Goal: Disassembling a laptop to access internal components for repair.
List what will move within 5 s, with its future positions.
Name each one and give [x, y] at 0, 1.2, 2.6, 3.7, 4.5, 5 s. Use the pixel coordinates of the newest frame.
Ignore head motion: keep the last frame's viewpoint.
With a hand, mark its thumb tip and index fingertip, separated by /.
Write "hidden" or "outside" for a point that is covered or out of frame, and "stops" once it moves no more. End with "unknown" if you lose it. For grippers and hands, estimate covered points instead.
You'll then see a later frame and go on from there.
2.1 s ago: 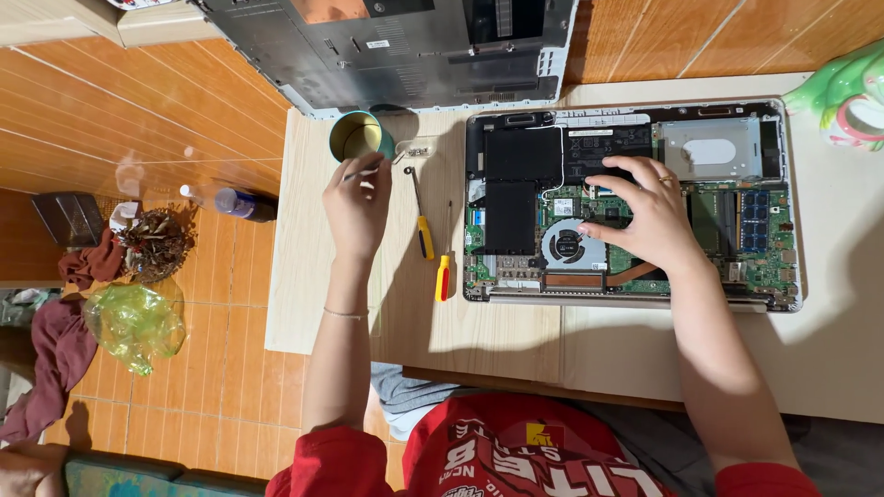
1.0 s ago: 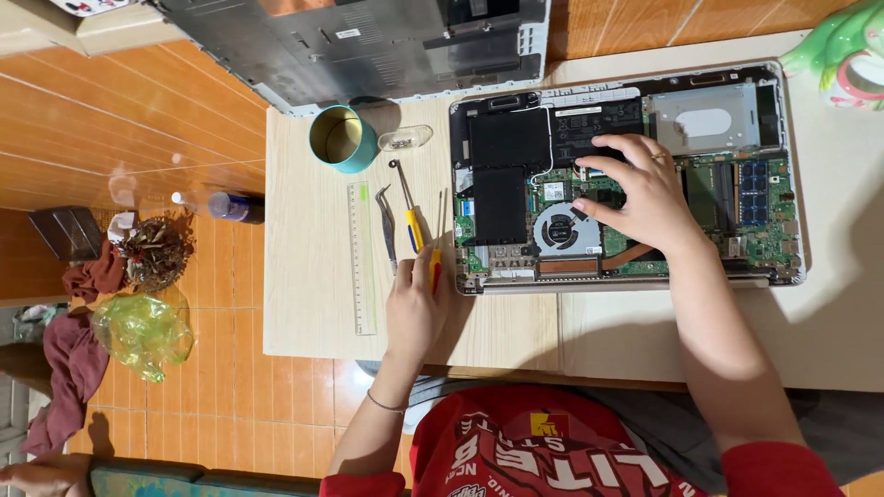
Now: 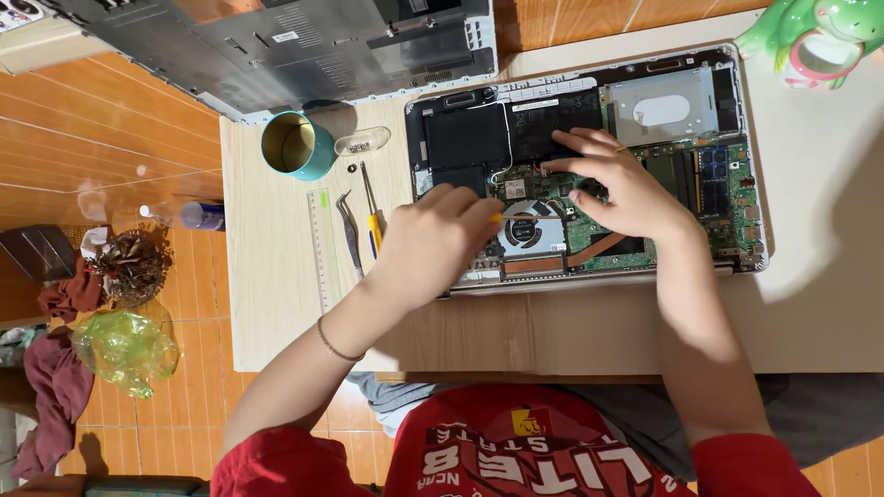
left hand: [493, 225]/[490, 205] [545, 218]/[541, 214] [600, 215]/[608, 196] [588, 213]/[582, 221] [582, 204]/[580, 196] [604, 199]/[569, 209]
right hand: [568, 195]/[546, 168] [569, 204]/[551, 166] [567, 184]/[551, 152] [573, 185]/[548, 157] [570, 182]/[549, 162] [592, 205]/[593, 191]

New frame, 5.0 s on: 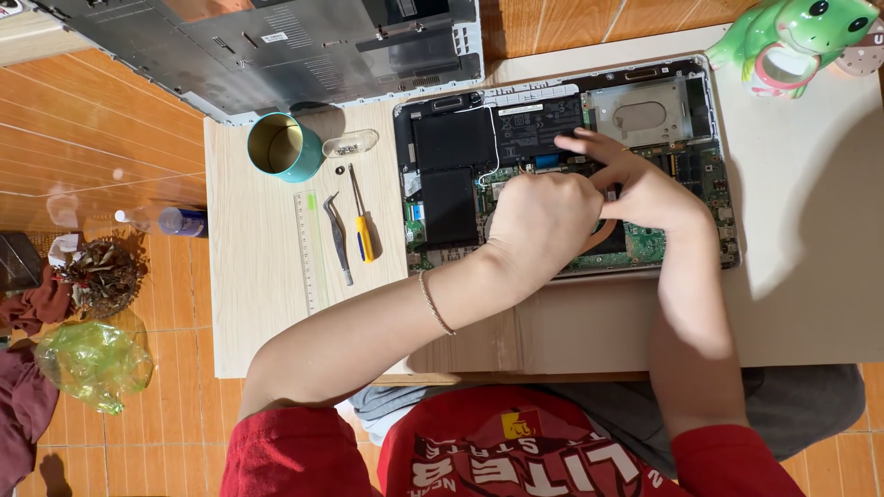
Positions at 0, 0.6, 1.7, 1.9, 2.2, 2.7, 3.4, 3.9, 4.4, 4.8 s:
curved metal tweezers: [340, 237] [340, 237] [340, 237] [340, 237] [341, 234] [427, 268] [525, 245] [471, 223] [510, 233] [524, 225]
red and yellow screwdriver: hidden hidden [380, 271] [384, 268] [393, 258] stops
left hand: [593, 209]/[559, 218] [603, 227]/[561, 214] [394, 277]/[379, 263] [382, 261]/[363, 247] [346, 231]/[329, 225] [443, 260]/[444, 246] [496, 230]/[523, 209] [501, 211]/[490, 201] [539, 235]/[528, 222] [551, 228]/[539, 216]
right hand: [581, 214]/[582, 201] [565, 213]/[572, 201] [567, 230]/[564, 216] [569, 230]/[566, 215] [570, 205]/[564, 188] [547, 233]/[544, 184] [556, 208]/[553, 200] [582, 150]/[580, 140] stops

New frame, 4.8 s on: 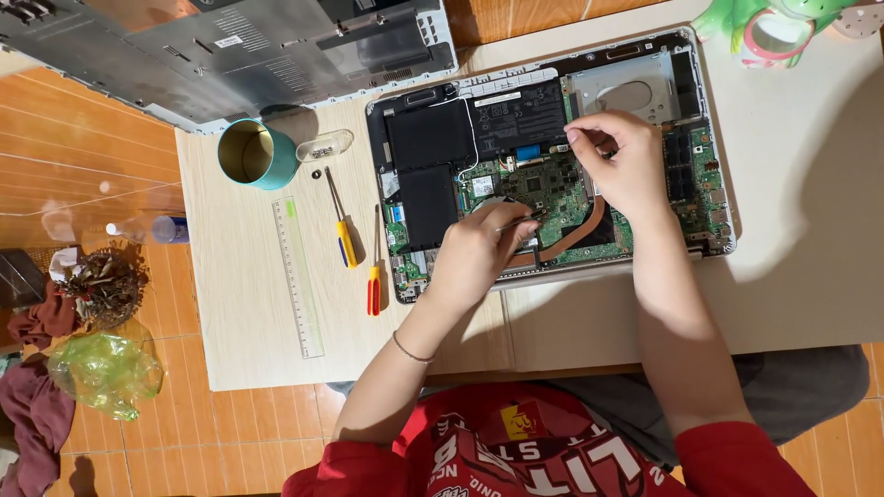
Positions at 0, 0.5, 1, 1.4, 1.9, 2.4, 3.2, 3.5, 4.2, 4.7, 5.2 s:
curved metal tweezers: [508, 225] [501, 219] [487, 218] [503, 211] [508, 214] [506, 212] [356, 235] [310, 242] stops
red and yellow screwdriver: [374, 268] [374, 268] [374, 268] [374, 268] [374, 268] [374, 268] [374, 268] [374, 268] [368, 258] [505, 203] [517, 200]
left hand: [537, 226]/[525, 213] [529, 221]/[521, 208] [516, 215]/[516, 209] [527, 218]/[520, 203] [537, 220]/[533, 204] [536, 214]/[529, 203] [371, 226]/[367, 210] [304, 266]/[309, 238] [359, 263]/[353, 235] [492, 225]/[503, 211] [497, 222]/[498, 217]

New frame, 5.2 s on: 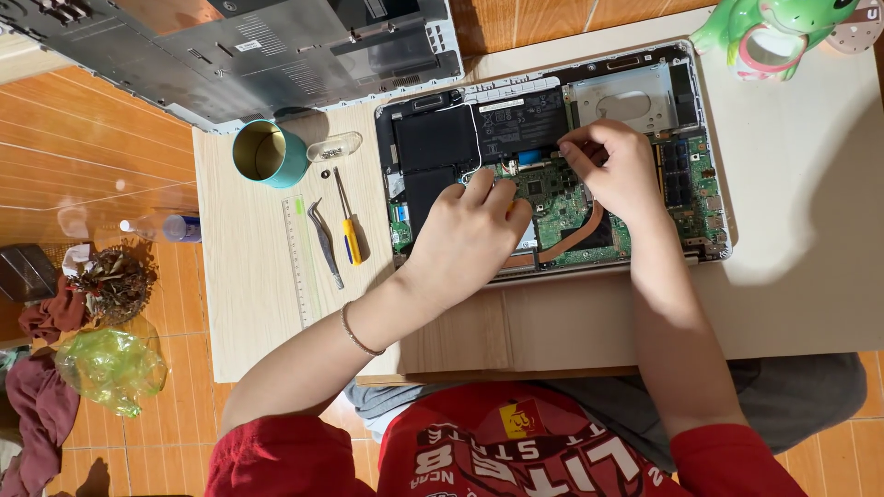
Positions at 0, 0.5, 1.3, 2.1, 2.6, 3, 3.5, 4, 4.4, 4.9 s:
curved metal tweezers: [325, 242] [325, 242] [325, 242] [325, 242] [325, 242] [325, 242] [321, 236] [349, 232] [344, 217] [349, 218]
red and yellow screwdriver: [515, 204] hidden hidden hidden [507, 204] [355, 229] [386, 242] stops
left hand: [496, 225]/[498, 220] [508, 229]/[505, 218] [555, 215]/[540, 214] [584, 228]/[534, 214] [516, 198]/[482, 214] [357, 246]/[339, 226] [348, 237]/[333, 228] [323, 228]/[318, 213] [342, 226]/[329, 220] [338, 216]/[334, 225]
right hand: [565, 149]/[565, 138] [563, 150]/[565, 142] [564, 145]/[566, 140] [559, 212]/[562, 198] [555, 216]/[553, 204] [555, 219]/[553, 206] [558, 218]/[553, 206] [564, 176]/[560, 162] [568, 160]/[564, 152] [574, 155]/[569, 146]

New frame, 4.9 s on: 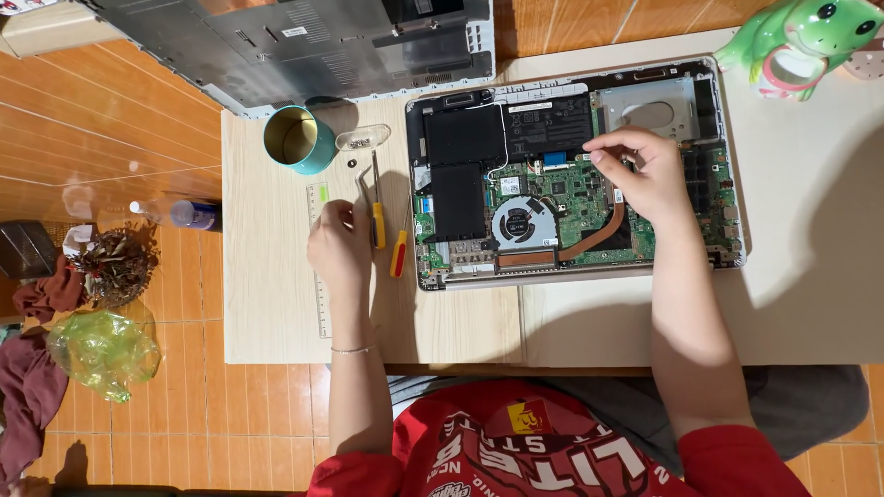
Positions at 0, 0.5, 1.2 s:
curved metal tweezers: [367, 207] [370, 202] [531, 199]
left hand: [357, 204]/[352, 212] [371, 201]/[356, 203] [543, 212]/[545, 193]
right hand: [593, 156]/[589, 147] [593, 152]/[589, 144] [565, 215]/[557, 192]

